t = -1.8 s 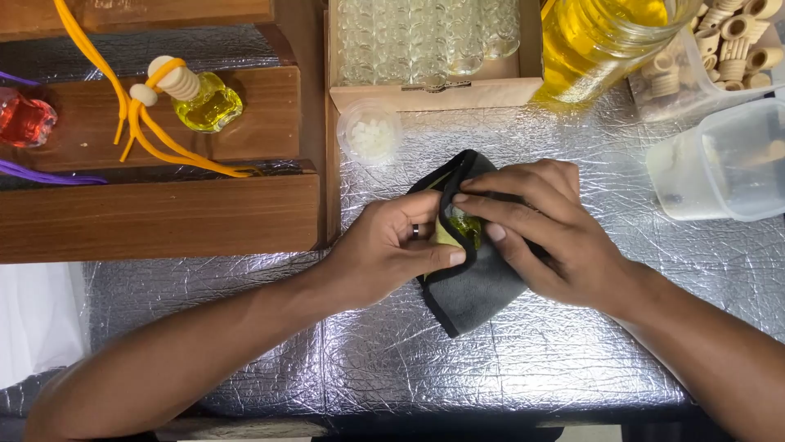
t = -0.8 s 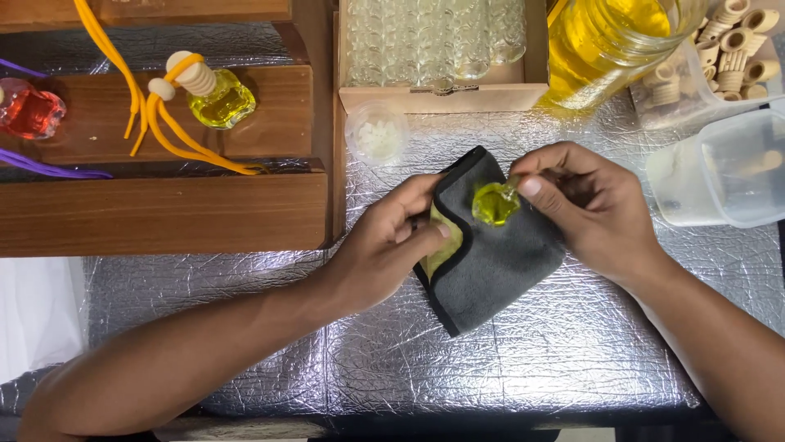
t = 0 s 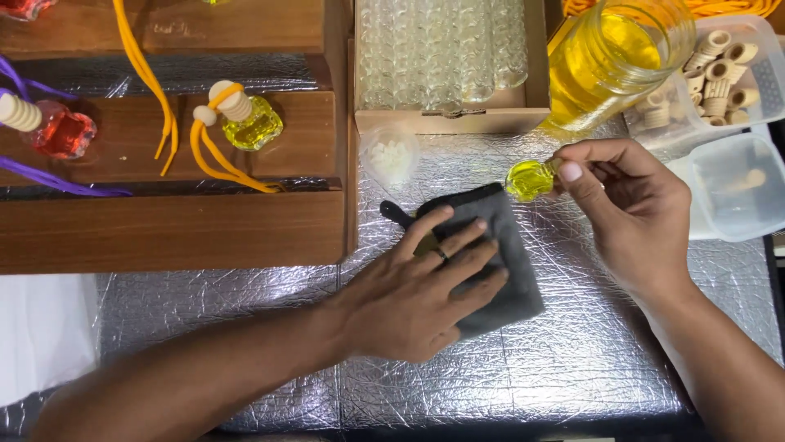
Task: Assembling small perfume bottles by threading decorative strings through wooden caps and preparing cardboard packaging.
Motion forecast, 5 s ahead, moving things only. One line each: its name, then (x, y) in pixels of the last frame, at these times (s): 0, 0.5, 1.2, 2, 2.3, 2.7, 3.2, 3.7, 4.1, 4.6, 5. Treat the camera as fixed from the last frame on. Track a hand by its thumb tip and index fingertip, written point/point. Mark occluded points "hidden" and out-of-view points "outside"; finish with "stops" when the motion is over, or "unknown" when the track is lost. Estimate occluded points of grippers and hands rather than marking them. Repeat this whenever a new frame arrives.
small glass bottle of yellow perfume: (530, 180) (498, 156) (476, 156) stops
dark grey folded cloth: (478, 260) (450, 276) (450, 275) (439, 269) (437, 276) (406, 332) (262, 351) (186, 356) stops
left hand: (472, 336)/(507, 277) (464, 320)/(468, 306) (449, 324)/(485, 315) (429, 343)/(491, 277) (425, 354)/(472, 270) (412, 415)/(434, 343) (262, 429)/(266, 346) (196, 383)/(193, 331) (541, 309)/(571, 313) (557, 270)/(577, 283) (539, 223)/(575, 241)
right hand: (565, 170)/(563, 158) (512, 158)/(515, 140) (488, 164)/(485, 130) (489, 311)/(487, 274) (497, 339)/(499, 286) (451, 423)/(450, 361) outside/(302, 373) outside/(632, 408) outside (697, 74)/(683, 66) outside/(780, 42)

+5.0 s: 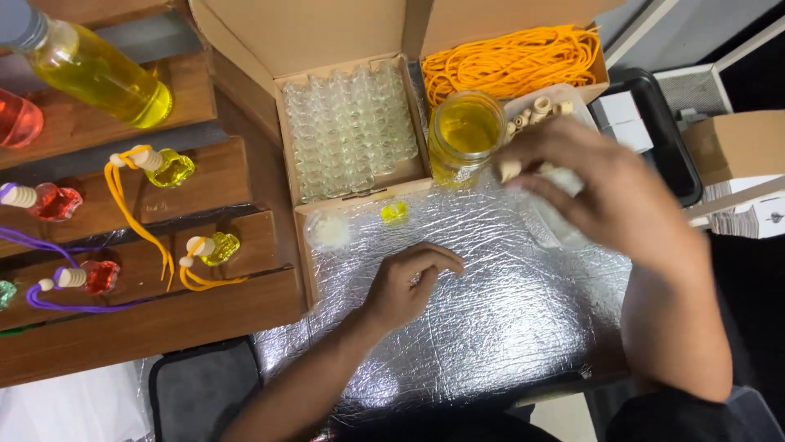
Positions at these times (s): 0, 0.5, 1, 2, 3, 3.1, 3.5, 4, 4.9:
ribbed wooden bottle cap: (509, 171) (431, 234) (431, 232) (431, 229) (431, 233) (431, 233) (432, 233) (427, 228) (427, 225)
left hand: (436, 261)/(459, 272) (417, 240)/(422, 228) (419, 238)/(426, 226) (425, 236)/(421, 221) (423, 236)/(424, 228) (434, 239)/(429, 229) (429, 235)/(428, 226) (428, 235)/(421, 222) (412, 233)/(413, 232)
right hand: (512, 189)/(495, 167) (428, 244)/(426, 221) (435, 242)/(431, 226) (437, 239)/(432, 221) (435, 242)/(428, 226) (433, 245)/(426, 229) (435, 245)/(429, 224) (433, 237)/(428, 219) (429, 238)/(434, 220)

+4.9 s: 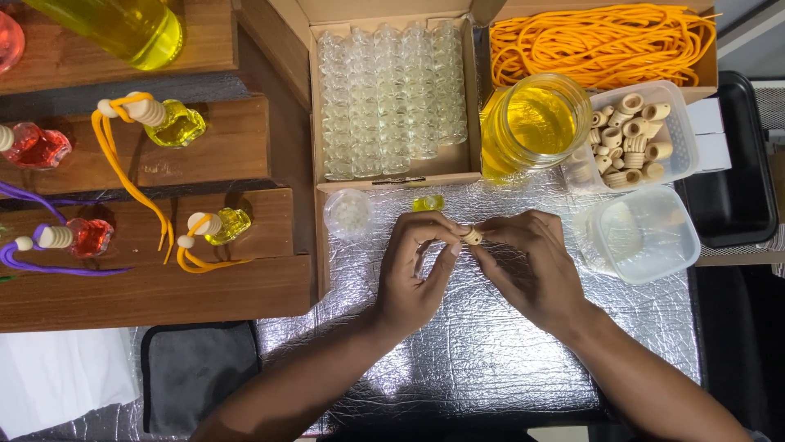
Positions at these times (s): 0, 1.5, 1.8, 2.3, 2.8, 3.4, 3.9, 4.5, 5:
ribbed wooden bottle cap: (472, 236) hidden (495, 272) (484, 283) (479, 273) (472, 261) (467, 254) (480, 259) (483, 262)
orange cord: hidden hidden hidden hidden (664, 79) (469, 293) (483, 272) (475, 307) (478, 320)
left hand: (454, 243)/(456, 243) (486, 277)/(493, 266) (491, 280)/(502, 268) (485, 282)/(495, 271) (478, 270)/(492, 262) (470, 270)/(467, 253) (467, 265)/(472, 247) (484, 272)/(491, 247) (488, 270)/(487, 244)
right hand: (470, 248)/(482, 231) (621, 313)/(636, 303) (775, 154)/(779, 166) (579, 72)/(571, 77) (640, 57)/(653, 40) (485, 377)/(464, 375) (502, 254)/(505, 246) (495, 264)/(496, 273) (496, 257)/(490, 250)

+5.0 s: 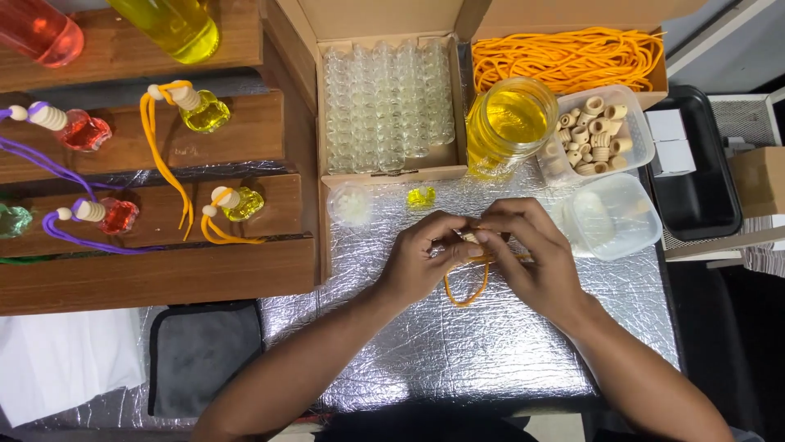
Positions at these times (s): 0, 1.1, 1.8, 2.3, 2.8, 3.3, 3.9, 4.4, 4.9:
right hand: (480, 228)/(474, 221) (486, 237)/(486, 237) (496, 227)/(496, 227) (478, 233)/(479, 229) (471, 228)/(467, 223) (471, 224)/(464, 215) (474, 223)/(464, 222) stops

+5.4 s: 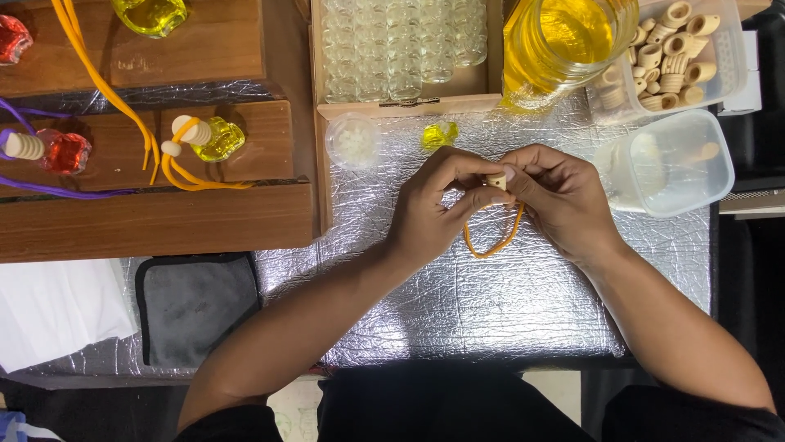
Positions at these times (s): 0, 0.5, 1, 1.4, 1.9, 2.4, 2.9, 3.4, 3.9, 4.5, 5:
ribbed wooden bottle cap: (497, 180) (499, 182) (498, 182) (496, 169) (496, 162) (498, 172) (510, 165) (507, 171) (514, 164) (529, 152) (514, 166)
orange cord: (493, 238) (490, 240) (490, 241) (493, 236) (494, 232) (495, 227) (497, 222) (499, 215) (503, 211) (509, 179) (508, 198)
left hand: (501, 190)/(497, 166) (502, 193)/(498, 168) (503, 191)/(500, 167) (491, 180)/(478, 168) (481, 169)/(483, 161) (482, 171)/(482, 171) (480, 175)/(478, 176) (476, 169)/(482, 160) (490, 174)/(501, 154) (487, 214)/(511, 149) (491, 178)/(504, 156)
right hand: (495, 166)/(490, 167) (495, 167)/(486, 171) (500, 165)/(487, 171) (514, 164)/(502, 164) (509, 165)/(511, 159) (492, 187)/(499, 150) (504, 179)/(508, 145) (501, 182)/(505, 149) (508, 177)/(515, 144) (519, 167)/(530, 131) (510, 176)/(520, 143)

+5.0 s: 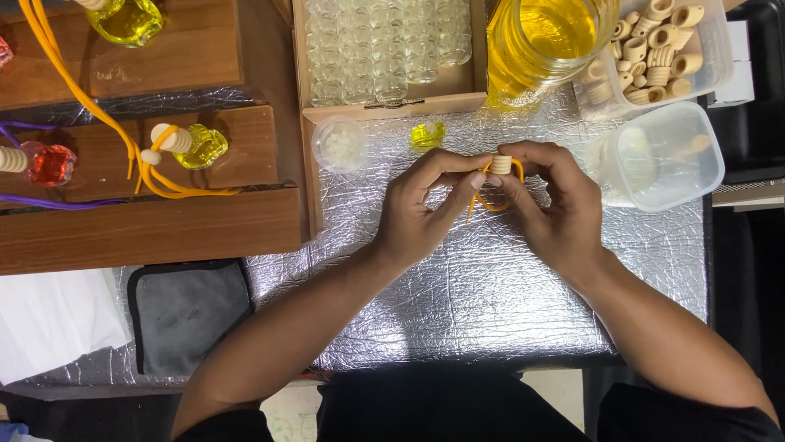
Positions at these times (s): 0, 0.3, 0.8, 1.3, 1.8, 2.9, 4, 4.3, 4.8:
ribbed wooden bottle cap: (500, 165) (501, 163) (504, 164) (501, 166) (512, 159) (518, 157) (525, 148) (527, 141) (505, 157)
orange cord: (495, 196) (496, 197) (493, 192) (493, 193) (494, 182) (494, 190) (495, 198) (515, 230) (482, 244)
left hand: (477, 177)/(490, 155) (477, 177)/(486, 152) (467, 218)/(486, 158) (487, 185)/(491, 164) (477, 204)/(492, 160) (489, 202)/(502, 161) (509, 230)/(520, 248) (513, 268)/(516, 304) (468, 305)/(450, 333)
right hand: (497, 175)/(505, 141) (501, 171)/(505, 144) (504, 171)/(509, 145) (500, 174)/(505, 150) (510, 167)/(518, 144) (514, 166)/(523, 141) (518, 160)/(532, 132) (515, 152)/(532, 123) (496, 168)/(509, 141)

